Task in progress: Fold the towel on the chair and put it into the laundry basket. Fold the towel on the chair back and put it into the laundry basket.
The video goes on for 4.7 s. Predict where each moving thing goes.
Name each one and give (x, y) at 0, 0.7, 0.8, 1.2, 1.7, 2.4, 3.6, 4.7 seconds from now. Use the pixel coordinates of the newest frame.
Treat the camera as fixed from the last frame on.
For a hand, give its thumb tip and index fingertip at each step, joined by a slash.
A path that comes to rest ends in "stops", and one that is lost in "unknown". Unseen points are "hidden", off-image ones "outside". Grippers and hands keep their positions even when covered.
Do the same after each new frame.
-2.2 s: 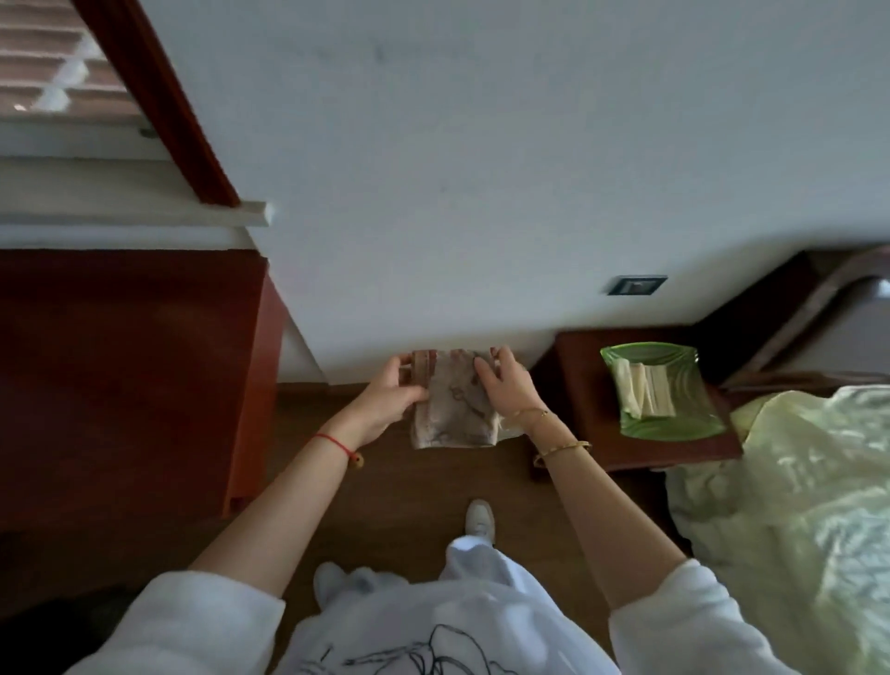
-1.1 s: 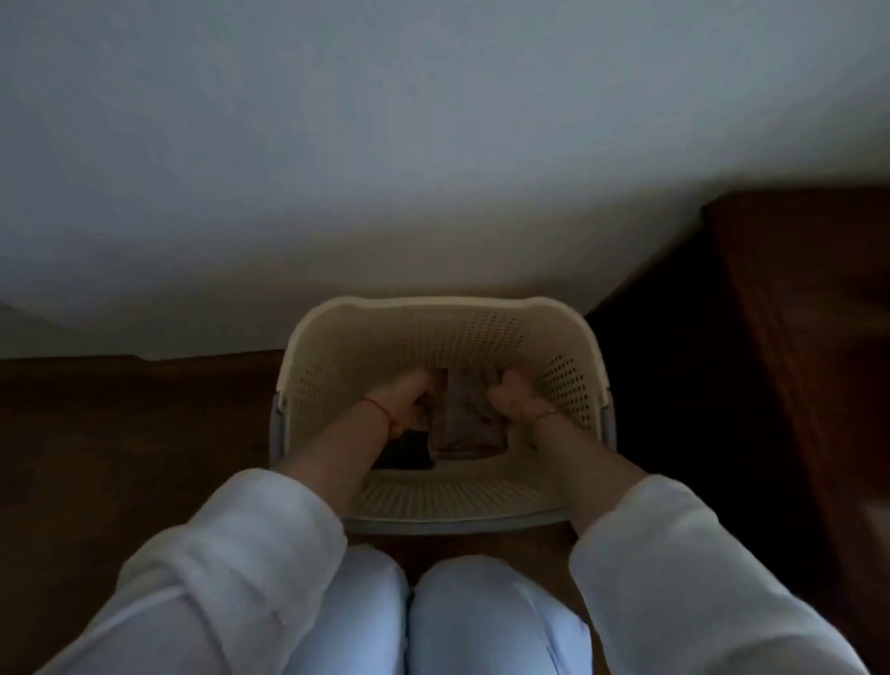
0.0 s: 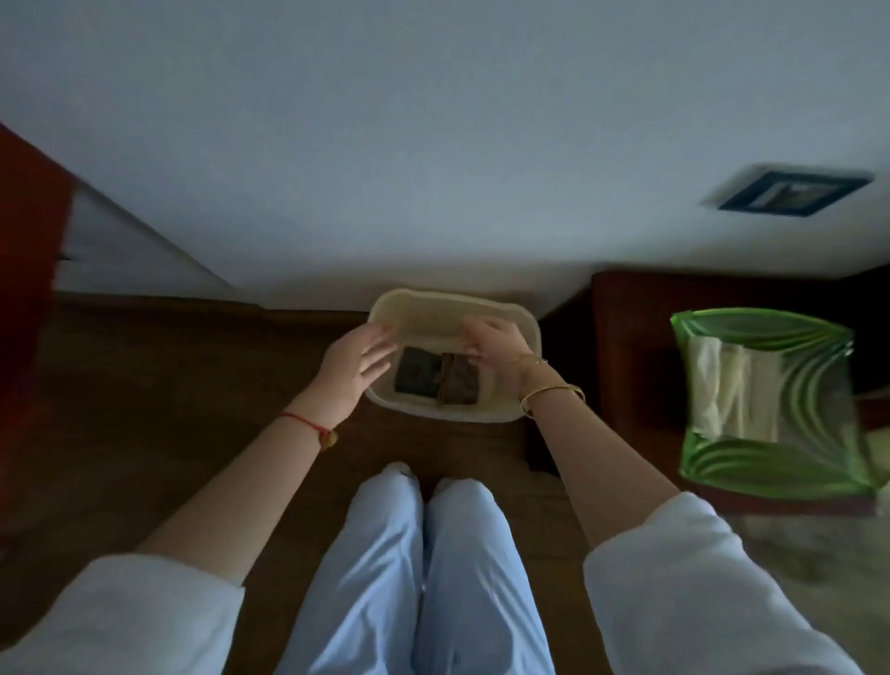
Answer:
right hand: (464, 324)/(457, 329) outside unknown

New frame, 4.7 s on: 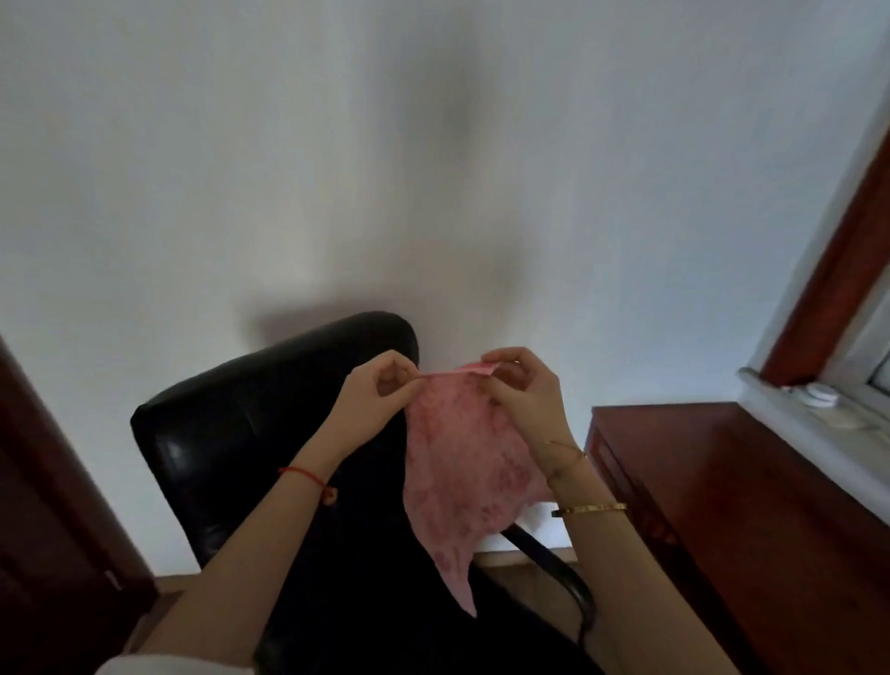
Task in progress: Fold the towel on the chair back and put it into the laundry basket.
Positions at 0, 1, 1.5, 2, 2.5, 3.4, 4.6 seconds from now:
pink floral towel: (466, 466) outside outside outside outside outside outside
left hand: (425, 383)/(419, 385) outside outside outside outside outside outside
right hand: (479, 378)/(482, 362) outside outside outside outside outside outside

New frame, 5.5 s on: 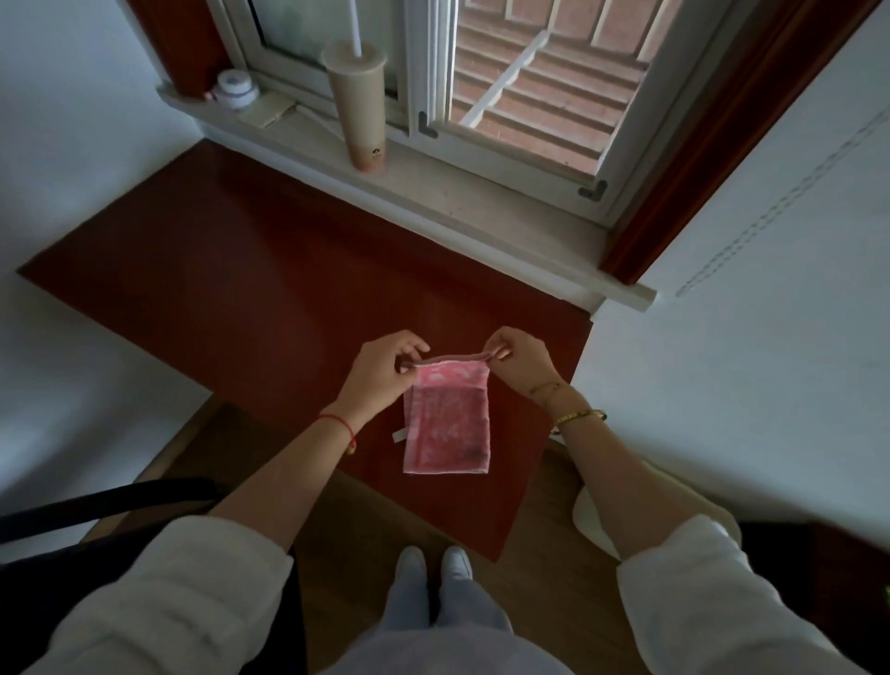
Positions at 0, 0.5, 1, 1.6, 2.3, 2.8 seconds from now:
pink floral towel: (449, 416) (448, 433) (449, 438) (591, 452) (832, 575) (670, 531)
left hand: (412, 370)/(426, 352) (419, 475)/(431, 454) (417, 412)/(411, 403) (582, 427)/(577, 416) (812, 538)/(809, 534) (664, 508)/(667, 512)
right hand: (491, 359)/(485, 355) (499, 456)/(484, 445) (484, 403)/(483, 394) (640, 455)/(638, 445) (883, 570)/(883, 573) (694, 528)/(691, 526)

